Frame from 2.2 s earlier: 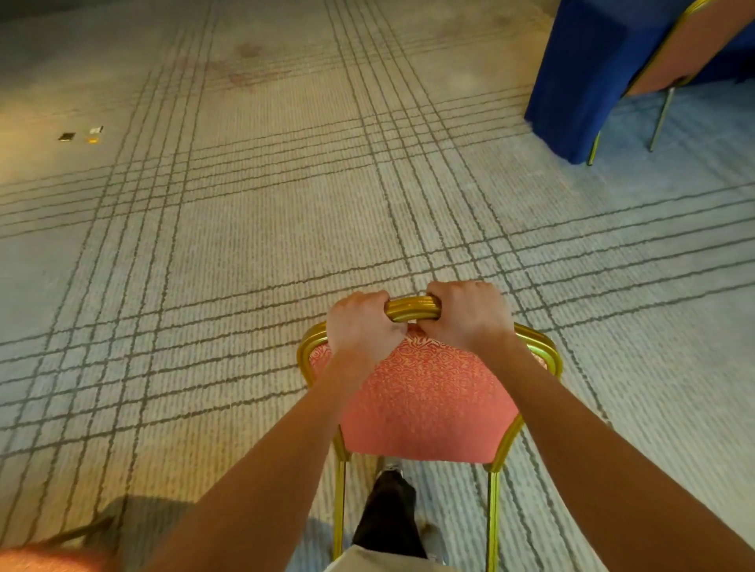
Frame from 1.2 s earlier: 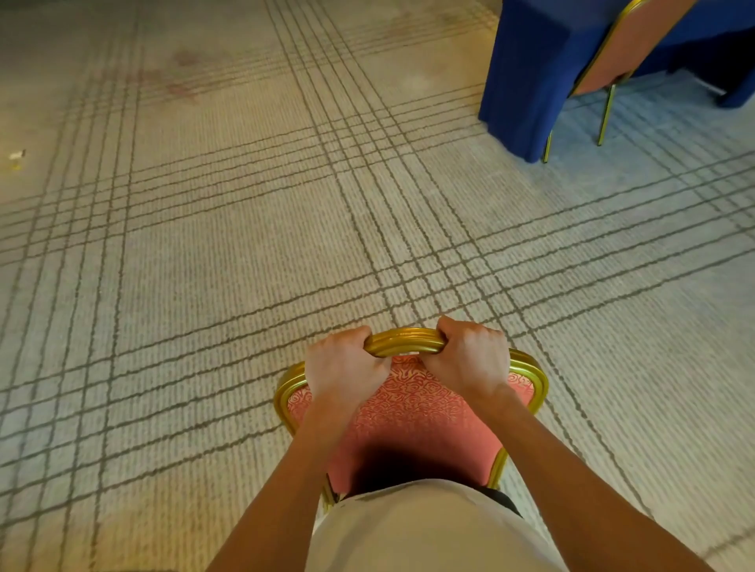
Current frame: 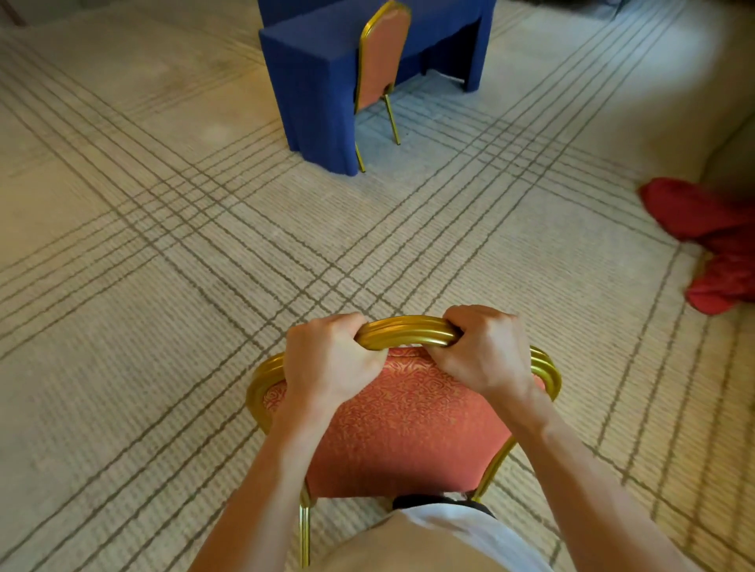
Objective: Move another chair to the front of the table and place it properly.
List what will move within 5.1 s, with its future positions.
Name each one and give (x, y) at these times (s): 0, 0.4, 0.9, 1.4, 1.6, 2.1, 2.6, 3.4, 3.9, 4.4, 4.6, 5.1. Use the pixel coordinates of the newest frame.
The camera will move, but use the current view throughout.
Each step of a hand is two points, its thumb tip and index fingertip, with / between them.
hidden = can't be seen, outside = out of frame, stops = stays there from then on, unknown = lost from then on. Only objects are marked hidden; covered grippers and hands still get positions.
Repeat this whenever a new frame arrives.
orange banquet chair with gold frame: (403, 430) (459, 326) (463, 216) (472, 146) (486, 130) (537, 92) (547, 64) (566, 16) outside outside outside outside
left hand: (375, 341)/(353, 347) (437, 257)/(415, 264) (452, 170)/(432, 176) (472, 106)/(453, 109) (485, 93)/(468, 95) (526, 67)/(515, 64) (543, 43)/(532, 45) (562, 0)/(553, 1) outside outside outside outside
right hand: (434, 332)/(458, 343) (476, 247)/(503, 262) (483, 161)/(502, 175) (498, 109)/(513, 118) (509, 97)/(524, 105) (549, 60)/(566, 70) (564, 39)/(577, 49) outside/(587, 6) outside outside outside outside

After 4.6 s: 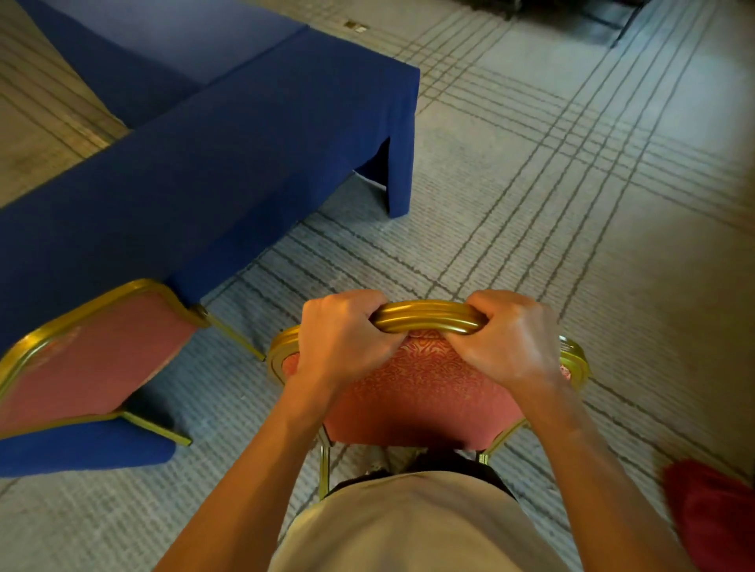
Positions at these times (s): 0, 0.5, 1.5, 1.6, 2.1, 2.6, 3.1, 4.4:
orange banquet chair with gold frame: (420, 399) (415, 222) (265, 122) (258, 117) (237, 102) (227, 106) (233, 127) (292, 192)
left hand: (398, 316)/(378, 326) (383, 176)/(373, 178) (227, 101)/(219, 108) (219, 96)/(211, 103) (198, 88)/(194, 96) (194, 102)/(191, 108) (197, 118)/(195, 128) (306, 196)/(292, 200)
right hand: (448, 314)/(477, 328) (418, 172)/(446, 168) (242, 78)/(267, 79) (232, 73)/(259, 75) (210, 69)/(233, 73) (209, 93)/(226, 80) (222, 120)/(232, 109) (307, 193)/(299, 193)

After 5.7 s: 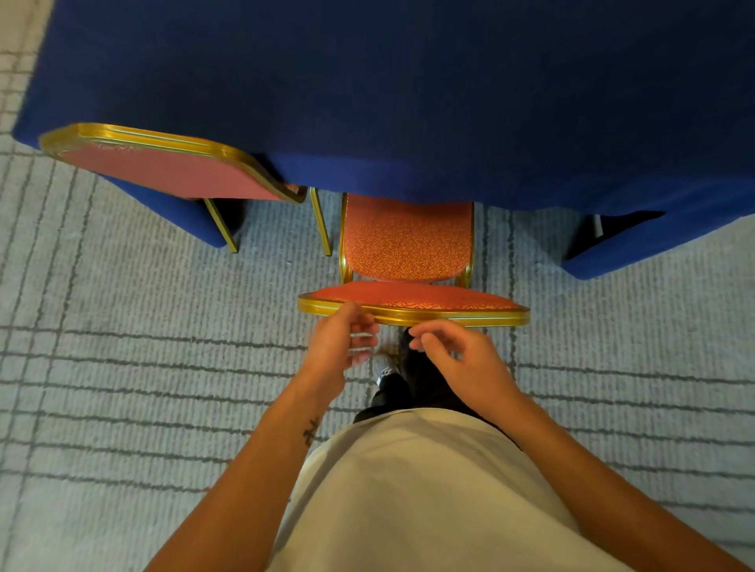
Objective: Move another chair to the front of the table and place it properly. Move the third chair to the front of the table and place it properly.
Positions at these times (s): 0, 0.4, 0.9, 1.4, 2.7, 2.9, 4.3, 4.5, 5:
orange banquet chair with gold frame: (408, 277) (414, 276) (415, 258) (410, 211) (395, 145) (392, 147) hidden hidden hidden
left hand: (363, 312)/(374, 324) (381, 294)/(390, 301) (385, 288)/(392, 292) (385, 232)/(395, 234) (345, 134)/(369, 164) (319, 149)/(342, 170) outside outside outside
right hand: (424, 338)/(410, 335) (453, 299)/(432, 310) (450, 290)/(444, 287) (451, 232)/(440, 233) (430, 133)/(410, 166) (396, 142)/(374, 174) outside outside outside

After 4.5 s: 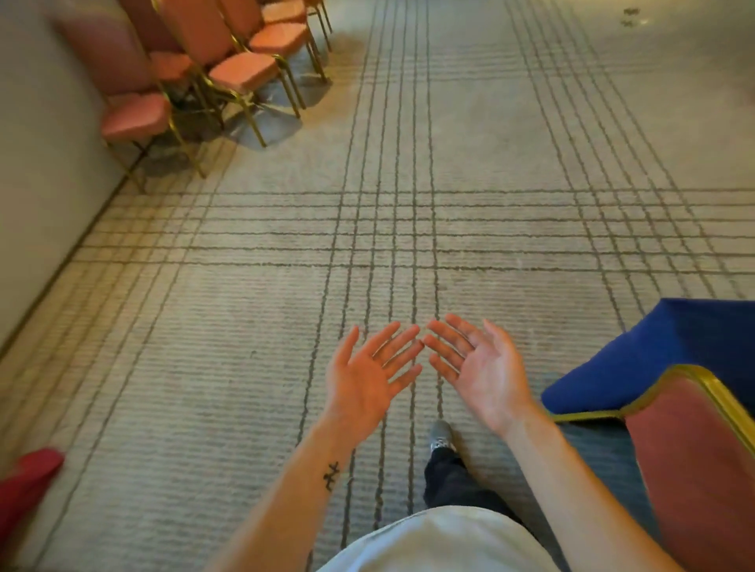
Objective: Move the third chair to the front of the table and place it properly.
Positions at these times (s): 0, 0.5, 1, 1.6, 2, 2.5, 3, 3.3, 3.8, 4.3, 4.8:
left hand: (361, 328)/(398, 330) (298, 224)/(329, 226) (208, 155)/(242, 158) (171, 108)/(200, 113) (138, 80)/(165, 85) (90, 59)/(118, 65) (89, 33)/(114, 41) (92, 16)/(115, 25) (92, 4)/(112, 11) outside outside
right hand: (481, 321)/(447, 322) (393, 202)/(370, 215) (291, 137)/(275, 152) (238, 92)/(226, 107) (198, 62)/(186, 78) (144, 41)/(137, 56) (140, 21)/(134, 35) (136, 2)/(130, 15) outside/(124, 3) outside outside

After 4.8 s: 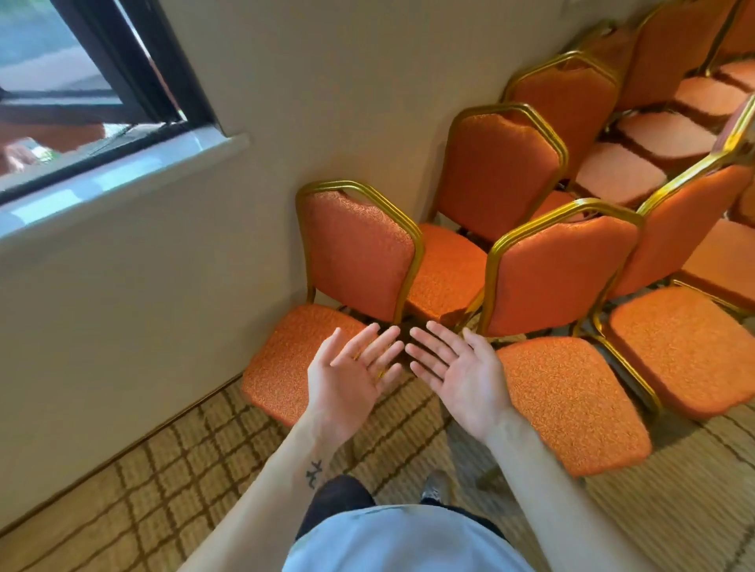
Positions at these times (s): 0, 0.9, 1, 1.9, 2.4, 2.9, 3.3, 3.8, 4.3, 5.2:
orange banquet chair with gold frame: (336, 301) (336, 301) (336, 301) (336, 301) (336, 301) (336, 301) (261, 376) (244, 386) (235, 387) (206, 391)
left hand: (345, 332)/(380, 331) (323, 207)/(349, 205) (326, 199)/(350, 199) (345, 190)/(360, 190) (342, 205)/(355, 204) (294, 231)/(302, 220) (225, 279)/(216, 284) (174, 329)/(143, 354) (146, 346)/(147, 360) (18, 324)/(15, 347)
right hand: (464, 332)/(430, 329) (404, 175)/(381, 185) (402, 165)/(379, 176) (380, 160)/(367, 176) (377, 163)/(360, 183) (316, 181)/(302, 210) (225, 222)/(217, 262) (137, 277)/(129, 303) (93, 303)/(60, 315) (24, 318)/outside

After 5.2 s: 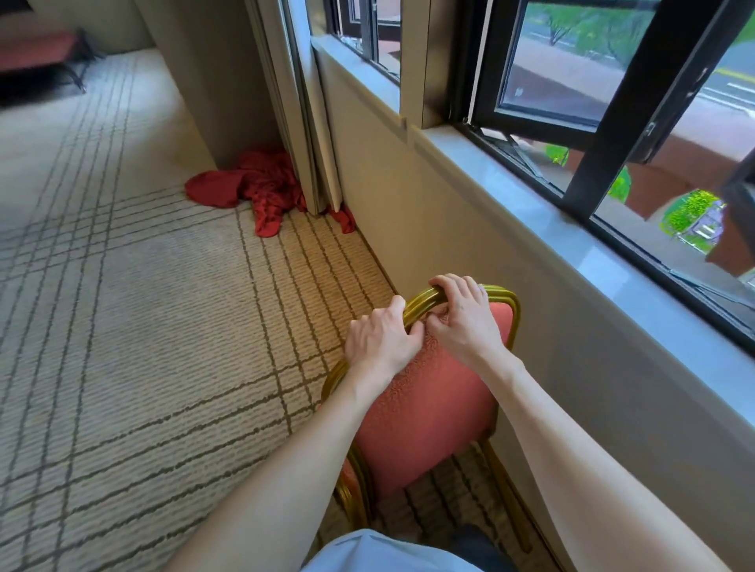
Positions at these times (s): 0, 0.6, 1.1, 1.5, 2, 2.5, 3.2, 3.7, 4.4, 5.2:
orange banquet chair with gold frame: (425, 407) (415, 375) (377, 386) (364, 365) (349, 351) (349, 336) (297, 280) (211, 249) (144, 197) (92, 162)
left hand: (421, 316)/(402, 319) (386, 298)/(369, 305) (317, 320)/(305, 331) (313, 298)/(303, 307) (305, 287)/(293, 299) (306, 283)/(290, 291) (250, 241)/(234, 253) (158, 212)/(141, 220) (94, 171)/(72, 170) (39, 138)/(24, 143)
right hand: (432, 314)/(432, 285) (409, 289)/(425, 289) (347, 308)/(360, 304) (342, 287)/(359, 285) (327, 275)/(350, 272) (331, 272)/(347, 262) (274, 228)/(288, 212) (185, 193)/(195, 180) (121, 152)/(132, 144) (56, 123)/(71, 119)

